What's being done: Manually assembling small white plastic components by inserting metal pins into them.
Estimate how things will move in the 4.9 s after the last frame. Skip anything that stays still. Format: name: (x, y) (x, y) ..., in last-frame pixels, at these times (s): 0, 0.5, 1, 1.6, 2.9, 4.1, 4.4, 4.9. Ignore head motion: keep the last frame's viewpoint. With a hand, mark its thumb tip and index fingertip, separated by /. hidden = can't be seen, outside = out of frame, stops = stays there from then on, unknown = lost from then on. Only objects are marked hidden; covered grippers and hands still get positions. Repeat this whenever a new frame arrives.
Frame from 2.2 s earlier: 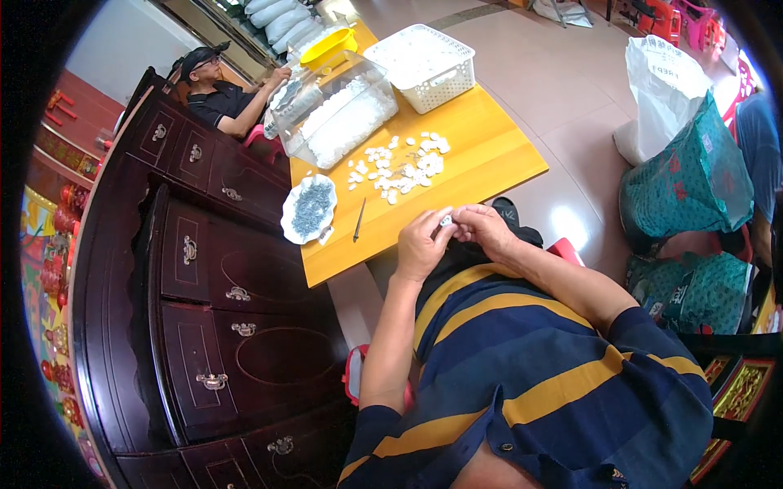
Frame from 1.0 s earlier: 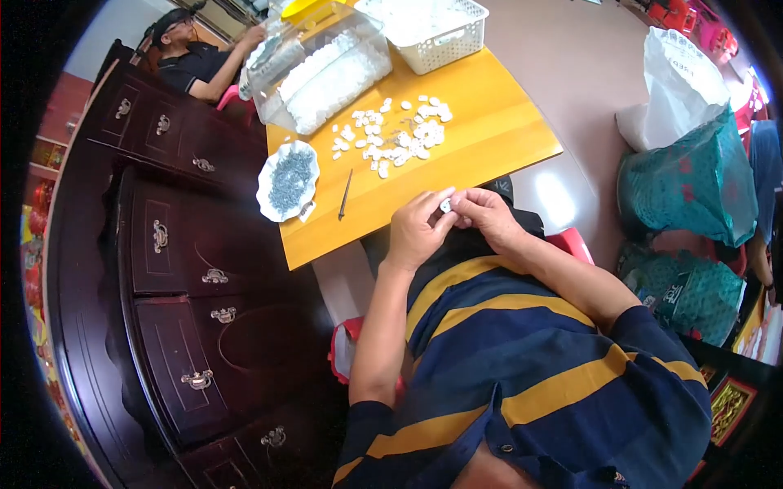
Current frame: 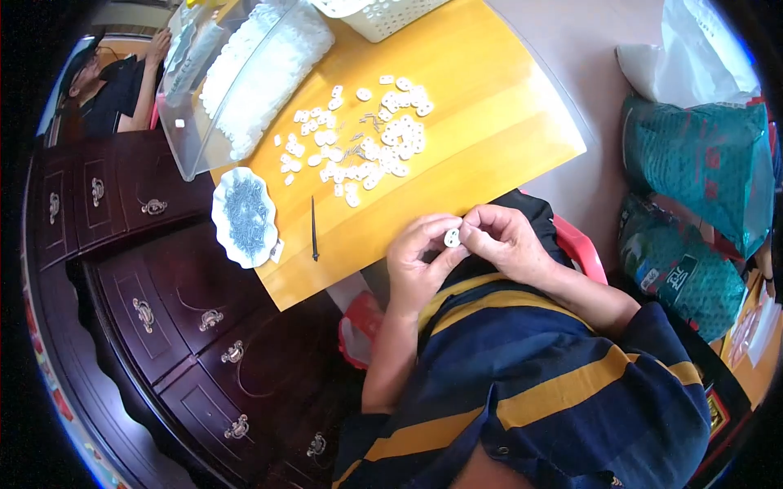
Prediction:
white plastic two-hole toggle: (451, 237) (456, 240) (458, 243) (478, 212) (469, 138) stops
left hand: (465, 246)/(457, 221) (463, 251)/(456, 229) (465, 256)/(456, 234) (409, 213)/(403, 196) (355, 155)/(354, 157) (355, 152)/(350, 157) (354, 152)/(349, 156) (367, 176)/(362, 175)
right hand: (463, 233)/(462, 242) (465, 233)/(465, 243) (466, 236)/(467, 245) (489, 213)/(491, 220) (411, 176)/(411, 166) (408, 168)/(403, 160) (398, 170)/(392, 161) (398, 166)/(401, 162)

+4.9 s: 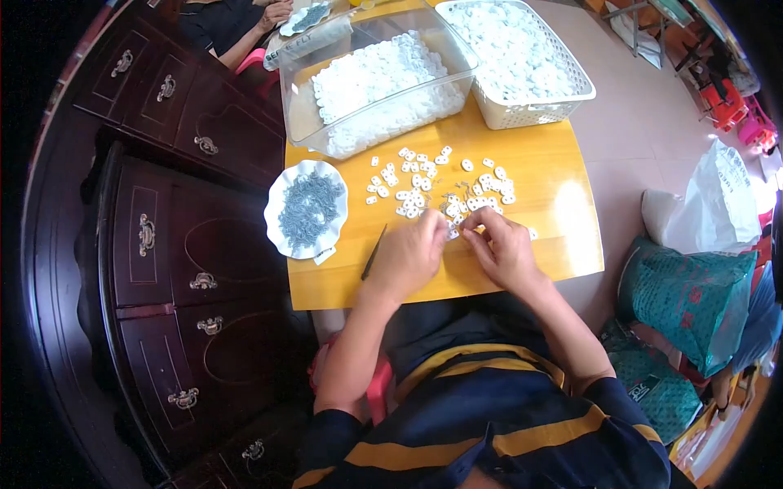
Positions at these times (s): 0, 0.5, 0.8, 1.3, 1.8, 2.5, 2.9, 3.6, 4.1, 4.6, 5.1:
small white plastic insert: hidden hidden hidden hidden (487, 253) (479, 249) (479, 249) (491, 260) (490, 259) (486, 262) (502, 248)
left hand: (443, 230)/(437, 227) (471, 253)/(465, 251) (481, 258)/(478, 251) (483, 252)/(483, 248) (482, 254)/(478, 252) (469, 243)/(468, 249) (472, 247)/(473, 250) (481, 255)/(484, 257) (482, 254)/(484, 257) (481, 258)/(484, 260) (469, 252)/(470, 237)
right hand: (468, 233)/(472, 230) (481, 255)/(472, 259) (488, 251)/(483, 258) (493, 251)/(490, 259) (492, 249)/(489, 253) (492, 245)/(495, 239) (506, 249)/(508, 244) (498, 260)/(500, 258) (495, 259)/(500, 258) (495, 262)/(497, 262) (507, 249)/(511, 248)

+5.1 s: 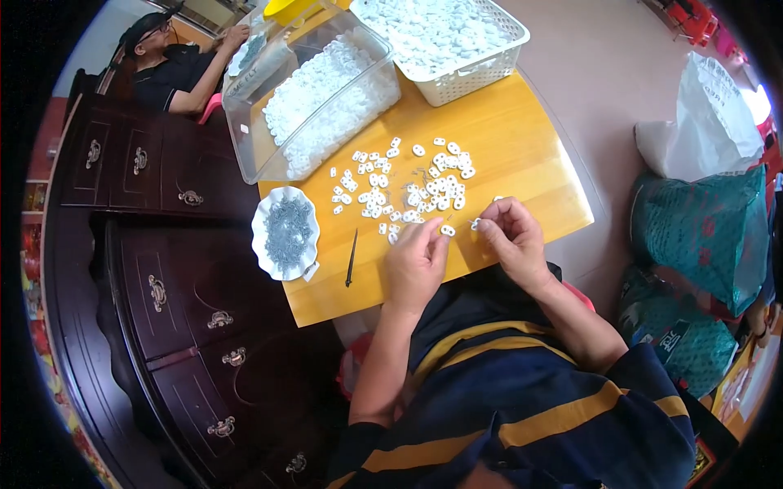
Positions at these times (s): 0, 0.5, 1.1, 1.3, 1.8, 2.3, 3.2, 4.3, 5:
small white plastic insert: (475, 224) (475, 223) (465, 237) (461, 243) (459, 246) (457, 246) (459, 240) (471, 233) (467, 237)
white oval plastic shell: (448, 230) (449, 237) (438, 242) (439, 244) (442, 244) (451, 245) (457, 240) (467, 233) (464, 237)
left hand: (443, 236)/(439, 221) (451, 237)/(443, 235) (432, 244)/(435, 234) (433, 244)/(438, 234) (436, 245)/(438, 237) (444, 245)/(446, 234) (450, 238)/(446, 228) (474, 240)/(469, 218) (465, 241)/(466, 225)
right hand: (481, 224)/(485, 221) (482, 223)/(485, 220) (472, 235)/(476, 231) (468, 241)/(472, 237) (466, 246)/(469, 238) (465, 246)/(469, 241) (464, 242)/(460, 238) (479, 219)/(469, 229) (476, 227)/(468, 235)

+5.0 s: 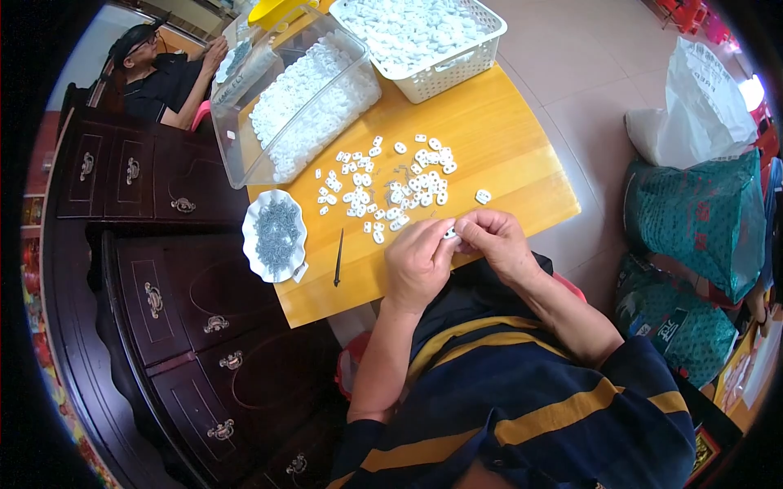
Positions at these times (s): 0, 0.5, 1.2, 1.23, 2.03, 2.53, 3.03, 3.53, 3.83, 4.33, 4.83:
small white plastic insert: (451, 232) (473, 213) (482, 197) stops
white oval plastic shell: (449, 232) (473, 213) (482, 197) stops
small white plastic insert: hidden hidden hidden hidden hidden (453, 231) (454, 240) (453, 242) (454, 241) (472, 214) (471, 215)
left hand: (450, 236)/(450, 219) (443, 243)/(439, 228) (435, 220)/(431, 224) (435, 222)/(432, 226) (424, 241)/(425, 237) (420, 242)/(422, 237) (443, 237)/(439, 228) (445, 241)/(442, 230) (447, 243)/(445, 230) (439, 214)/(433, 201) (440, 206)/(437, 203)
right hand: (461, 222)/(454, 230) (479, 211)/(478, 217) (486, 178)/(490, 172) (480, 180)/(481, 173) (454, 185)/(451, 178) (461, 227)/(455, 223) (461, 234)/(458, 227) (457, 238)/(463, 233) (459, 236)/(467, 233) (478, 211)/(487, 209) (476, 211)/(485, 210)

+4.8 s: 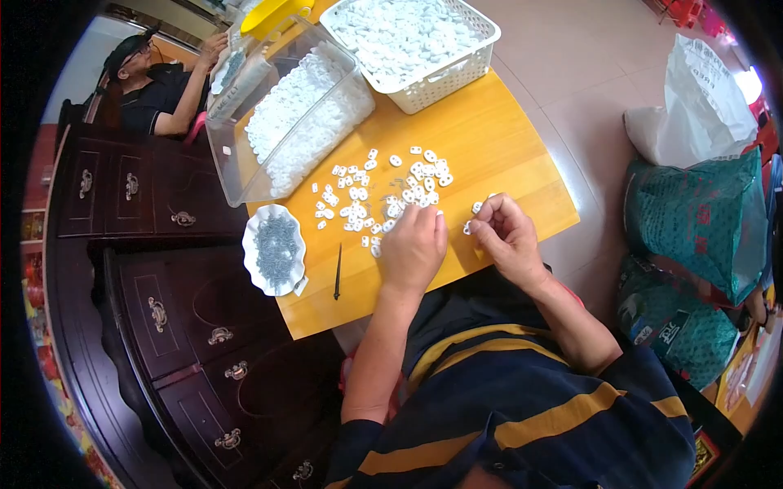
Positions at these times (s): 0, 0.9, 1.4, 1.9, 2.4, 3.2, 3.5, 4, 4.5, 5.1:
small white plastic insert: (467, 227) (460, 238) stops
white oval plastic shell: (439, 214) (439, 237) (443, 235) (447, 237) (453, 238) (458, 235) stops
left hand: (437, 218)/(434, 215) (440, 244)/(438, 225) (445, 245)/(442, 223) (447, 246)/(446, 225) (452, 246)/(453, 228) (468, 247)/(460, 218) (467, 244)/(461, 221) (470, 245)/(464, 222) (468, 243)/(462, 222) (463, 242)/(463, 227)
right hand: (473, 223)/(482, 221) (466, 234)/(474, 231) (465, 238)/(472, 235) (465, 238)/(472, 235) (466, 238)/(471, 233) (465, 236)/(471, 226) (469, 228)/(472, 222) (470, 226)/(472, 221) (469, 228)/(471, 224) (469, 231)/(470, 230)

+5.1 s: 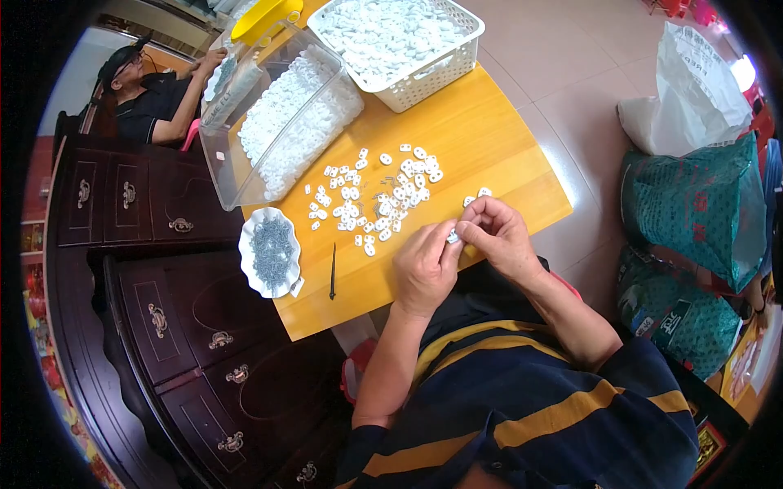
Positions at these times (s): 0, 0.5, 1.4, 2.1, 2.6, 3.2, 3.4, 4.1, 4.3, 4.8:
small white plastic insert: (453, 236) (451, 238) (495, 192) hidden hidden hidden hidden (501, 204) stops
white oval plastic shell: (451, 236) (451, 238) (495, 192) hidden hidden hidden hidden (501, 204) stops
left hand: (456, 237)/(455, 222) (456, 239)/(454, 224) (407, 241)/(402, 227) (400, 231)/(395, 219) (384, 219)/(382, 214) (385, 214)/(380, 214) (381, 212)/(377, 213) (442, 235)/(441, 239) (444, 243)/(443, 244) (434, 248)/(434, 248)
right hand: (461, 226)/(462, 225) (459, 229)/(460, 226) (497, 190)/(496, 187) (477, 207)/(473, 198) (478, 206)/(475, 191) (477, 212)/(471, 197) (478, 215)/(471, 203) (455, 233)/(448, 236) (455, 236)/(450, 247) (443, 243)/(441, 254)

